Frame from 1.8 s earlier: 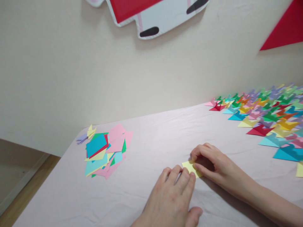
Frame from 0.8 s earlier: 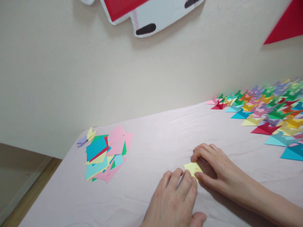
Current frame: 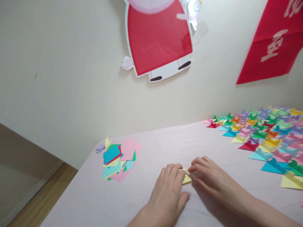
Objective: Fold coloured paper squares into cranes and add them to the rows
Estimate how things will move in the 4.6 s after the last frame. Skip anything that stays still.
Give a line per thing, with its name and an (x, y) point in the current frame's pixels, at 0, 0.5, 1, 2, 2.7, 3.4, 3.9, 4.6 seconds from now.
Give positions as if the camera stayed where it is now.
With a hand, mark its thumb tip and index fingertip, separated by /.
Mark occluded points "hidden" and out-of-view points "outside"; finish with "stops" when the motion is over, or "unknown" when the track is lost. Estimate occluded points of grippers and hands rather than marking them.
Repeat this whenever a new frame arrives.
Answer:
left hand: (189, 193)/(190, 176) (183, 183)/(184, 183) (181, 179)/(181, 181) (179, 177)/(179, 179) (177, 178)/(180, 174) (177, 178)/(180, 174) (177, 179)/(179, 176) (178, 178)/(179, 173)
right hand: (192, 175)/(188, 179) (190, 175)/(189, 183) (188, 180)/(189, 185) (188, 177)/(188, 182) (190, 180)/(186, 184) (190, 182)/(183, 188) (196, 190)/(190, 192) (185, 178)/(185, 183)

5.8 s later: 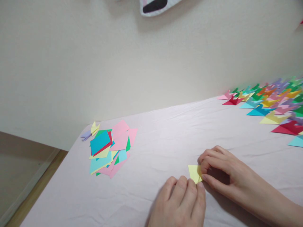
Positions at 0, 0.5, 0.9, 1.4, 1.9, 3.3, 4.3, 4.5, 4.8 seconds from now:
pale yellow origami paper: (196, 173) (195, 172) (195, 173) (197, 173) (197, 173) (200, 185) (196, 182) stops
left hand: (195, 198)/(200, 189) (196, 199)/(199, 183) (195, 199)/(200, 181) (198, 199)/(200, 181) (190, 196)/(196, 183) (198, 192)/(200, 198) (188, 183)/(193, 186) (187, 182)/(193, 185) (189, 184)/(195, 188)
right hand: (203, 170)/(206, 180) (203, 171)/(206, 180) (200, 170)/(205, 178) (207, 176)/(199, 173) (216, 177)/(200, 170) (207, 183)/(204, 190) (203, 179)/(206, 187) (204, 179)/(204, 184) (204, 177)/(203, 184)

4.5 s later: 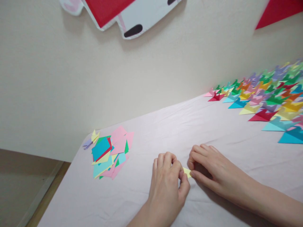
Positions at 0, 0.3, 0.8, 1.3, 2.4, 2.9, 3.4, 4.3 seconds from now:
pale yellow origami paper: (187, 173) (187, 173) (185, 174) (184, 174) (184, 176) (184, 175) (183, 172) (176, 159)
left hand: (179, 173)/(184, 175) (180, 175)/(185, 177) (180, 177)/(186, 174) (180, 176)/(185, 174) (181, 178)/(185, 175) (176, 190)/(184, 172) (177, 165)/(179, 171) (175, 158)/(174, 160)
right hand: (193, 169)/(193, 173) (192, 167)/(192, 173) (192, 171)/(188, 173) (194, 171)/(187, 174) (196, 171)/(187, 173) (198, 172)/(188, 172) (186, 168)/(191, 175) (178, 159)/(181, 165)

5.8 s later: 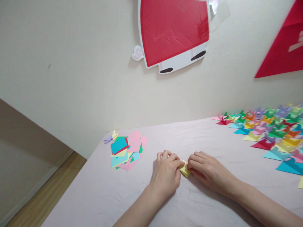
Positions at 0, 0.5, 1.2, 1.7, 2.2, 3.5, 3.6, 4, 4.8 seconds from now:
left hand: (177, 168)/(188, 170) (181, 164)/(184, 166) (188, 163)/(186, 166) (185, 162)/(184, 165) (182, 157)/(183, 161) (183, 157)/(184, 162) (183, 157)/(184, 161) (180, 157)/(183, 160) (183, 157)/(183, 162)
right hand: (191, 167)/(190, 174) (198, 166)/(191, 168) (189, 163)/(191, 167) (189, 163)/(190, 166) (188, 164)/(188, 164) (186, 162)/(187, 163) (186, 162)/(187, 162) (186, 159)/(188, 162) (186, 154)/(189, 158)

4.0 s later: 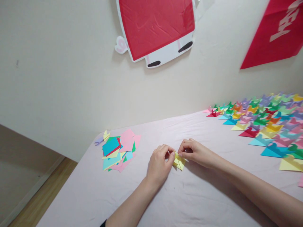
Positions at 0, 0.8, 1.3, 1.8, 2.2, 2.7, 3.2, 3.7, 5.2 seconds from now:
pale yellow origami paper: (178, 161) (181, 162) (181, 162) (181, 163) (182, 159) (182, 161) (183, 163) (183, 162) (180, 154)
left hand: (173, 153)/(175, 156) (175, 153)/(176, 157) (175, 153)/(176, 157) (175, 153)/(175, 158) (175, 153)/(176, 156) (176, 153)/(176, 156) (176, 153)/(177, 157) (177, 153)/(178, 156) (181, 158)/(182, 154)
right hand: (179, 154)/(180, 157) (178, 150)/(181, 153) (176, 149)/(178, 153) (177, 150)/(178, 153) (176, 148)/(179, 153) (177, 148)/(180, 154) (177, 151)/(180, 154) (176, 148)/(180, 153) (180, 150)/(178, 152)

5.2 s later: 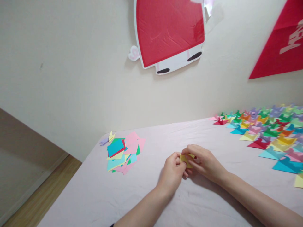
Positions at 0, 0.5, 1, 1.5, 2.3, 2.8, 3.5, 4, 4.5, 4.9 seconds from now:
pale yellow origami paper: (186, 161) (187, 160) (186, 160) (186, 160) (189, 159) (185, 160) (184, 162) (187, 169) (187, 177) (185, 178)
left hand: (187, 165)/(188, 161) (190, 158)/(187, 160) (188, 155)/(186, 160) (187, 153)/(186, 160) (179, 172)/(184, 158) (184, 175)/(188, 159) (173, 178)/(176, 166) (181, 177)/(184, 182) (184, 190)/(189, 184) (188, 189)/(189, 179)
right hand: (186, 157)/(183, 159) (185, 155)/(183, 158) (185, 152)/(183, 153) (188, 148)/(186, 149) (186, 156)/(188, 160) (193, 152)/(190, 150) (195, 153)/(189, 152) (192, 163)/(191, 167) (192, 165)/(184, 160) (194, 179)/(190, 179)

